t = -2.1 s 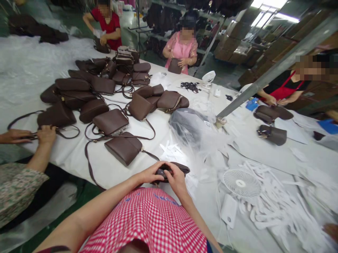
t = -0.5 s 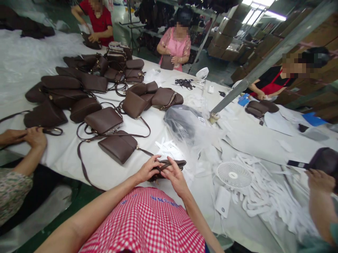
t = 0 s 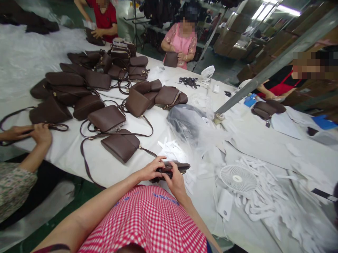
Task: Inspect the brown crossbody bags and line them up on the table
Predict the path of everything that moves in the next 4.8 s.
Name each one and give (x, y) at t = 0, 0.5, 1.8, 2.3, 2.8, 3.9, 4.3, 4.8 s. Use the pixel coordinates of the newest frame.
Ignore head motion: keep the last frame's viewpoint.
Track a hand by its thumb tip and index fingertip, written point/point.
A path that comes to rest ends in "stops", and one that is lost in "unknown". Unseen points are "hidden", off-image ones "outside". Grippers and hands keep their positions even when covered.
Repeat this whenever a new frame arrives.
brown crossbody bag: (172, 170) (170, 168) (161, 173) (160, 174) (169, 181) (173, 173) (172, 170) (174, 172)
left hand: (165, 177)/(164, 173) (161, 173)/(162, 171) (165, 173)/(165, 172) (166, 173)/(166, 174) (152, 170)/(152, 172) (155, 174)/(160, 169) (159, 174)/(166, 167) (163, 176)/(168, 173)
right hand: (164, 174)/(168, 161) (169, 169)/(171, 154) (169, 177)/(170, 174) (170, 178)/(170, 175) (180, 184)/(178, 182) (158, 175)/(159, 168) (160, 176)/(161, 164) (164, 178)/(163, 167)

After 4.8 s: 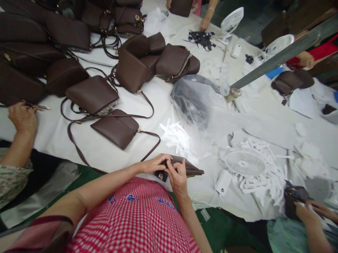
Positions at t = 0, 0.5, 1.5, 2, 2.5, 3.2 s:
brown crossbody bag: (181, 167) (184, 168) (174, 169) (193, 173) (223, 158) (273, 132)
left hand: (166, 167)/(171, 162) (171, 167)/(176, 166) (174, 173)/(181, 167) (150, 155)/(153, 148) (138, 149)/(139, 147) (115, 127)/(114, 124)
right hand: (168, 169)/(167, 159) (175, 172)/(172, 166) (183, 181)/(187, 166) (219, 180)/(217, 181) unknown

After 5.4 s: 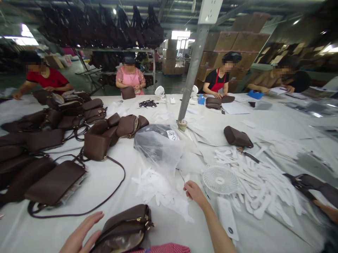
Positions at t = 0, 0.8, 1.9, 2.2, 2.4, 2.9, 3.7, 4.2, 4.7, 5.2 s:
brown crossbody bag: (123, 231) (110, 239) (107, 236) (119, 228) (126, 227) (114, 244) (104, 244) (102, 241) (106, 235) (108, 233)
small black hang tag: (182, 177) (143, 239) hidden hidden hidden hidden hidden hidden hidden hidden
left hand: (97, 232)/(102, 217) outside/(114, 234) (128, 250)/(128, 235) unknown
right hand: (185, 184)/(185, 189) (153, 245)/(154, 238) (123, 220)/(126, 224) (132, 214)/(132, 219) (137, 214)/(136, 220) (123, 205)/(123, 209) (119, 213)/(114, 211) (117, 206)/(114, 205) (117, 201)/(115, 200) (118, 200)/(116, 193)

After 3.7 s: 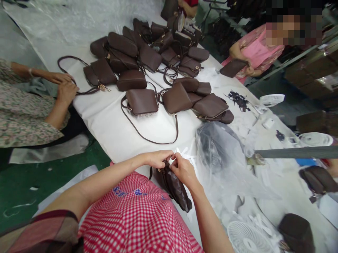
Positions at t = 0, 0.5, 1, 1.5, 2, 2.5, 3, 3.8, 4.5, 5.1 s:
brown crossbody bag: (176, 187) (172, 180) (171, 178) (171, 177) (171, 177) (172, 179) (173, 180) (173, 182) (174, 184) (175, 186)
left hand: (161, 165)/(170, 163) (162, 156)/(174, 153) (163, 152)/(171, 148) (165, 151)/(172, 147) (169, 151)/(172, 147) (171, 151)/(173, 148) (167, 156)/(169, 158) (169, 159)/(169, 162) (170, 164)/(171, 166) (166, 165)/(167, 167)
right hand: (174, 167)/(172, 161) (175, 161)/(174, 158) (174, 156)/(173, 153) (173, 155)/(173, 148) (169, 155)/(169, 156) (170, 154)/(170, 154) (171, 154)/(173, 157) (174, 157)/(172, 161) (176, 161)/(171, 161) (174, 166)/(171, 161)

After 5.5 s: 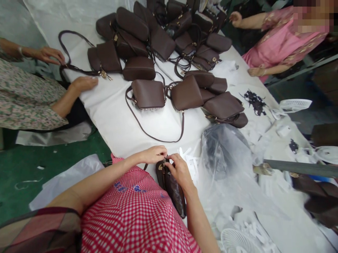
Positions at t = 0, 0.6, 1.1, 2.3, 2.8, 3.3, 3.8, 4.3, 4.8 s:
small black hang tag: hidden hidden (188, 177) (189, 171) (187, 167) (186, 183) (173, 173) (159, 162) (148, 153)
left hand: (164, 158)/(165, 160) (166, 160)/(167, 155) (166, 157)/(168, 154) (161, 159)/(165, 151) (161, 158)/(166, 148) (158, 161)/(161, 162) (157, 157)/(162, 157) (158, 154)/(161, 153) (158, 155)/(160, 155)
right hand: (169, 162)/(167, 161) (169, 159)/(167, 161) (166, 159)/(165, 160) (171, 155)/(169, 156) (166, 156)/(165, 157) (170, 162)/(171, 162) (176, 184)/(171, 172) (166, 155)/(165, 155) (161, 157)/(159, 158)

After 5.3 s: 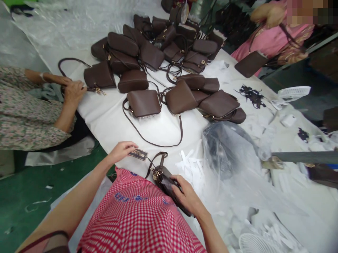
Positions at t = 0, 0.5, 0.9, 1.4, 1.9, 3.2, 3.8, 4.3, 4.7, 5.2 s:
brown crossbody bag: (171, 188) (166, 184) (180, 181) (191, 223) (205, 241) (184, 196) (178, 190) (186, 196) (185, 195) (185, 193)
small black hang tag: (138, 154) (163, 155) (152, 156) hidden hidden hidden hidden hidden hidden hidden
left hand: (135, 152)/(138, 153) (155, 167)/(159, 170) (129, 152)/(128, 152) unknown
right hand: (172, 186)/(169, 179) (173, 194)/(176, 177) (189, 182)/(190, 177) (201, 180)/(193, 171) outside/(319, 238) unknown

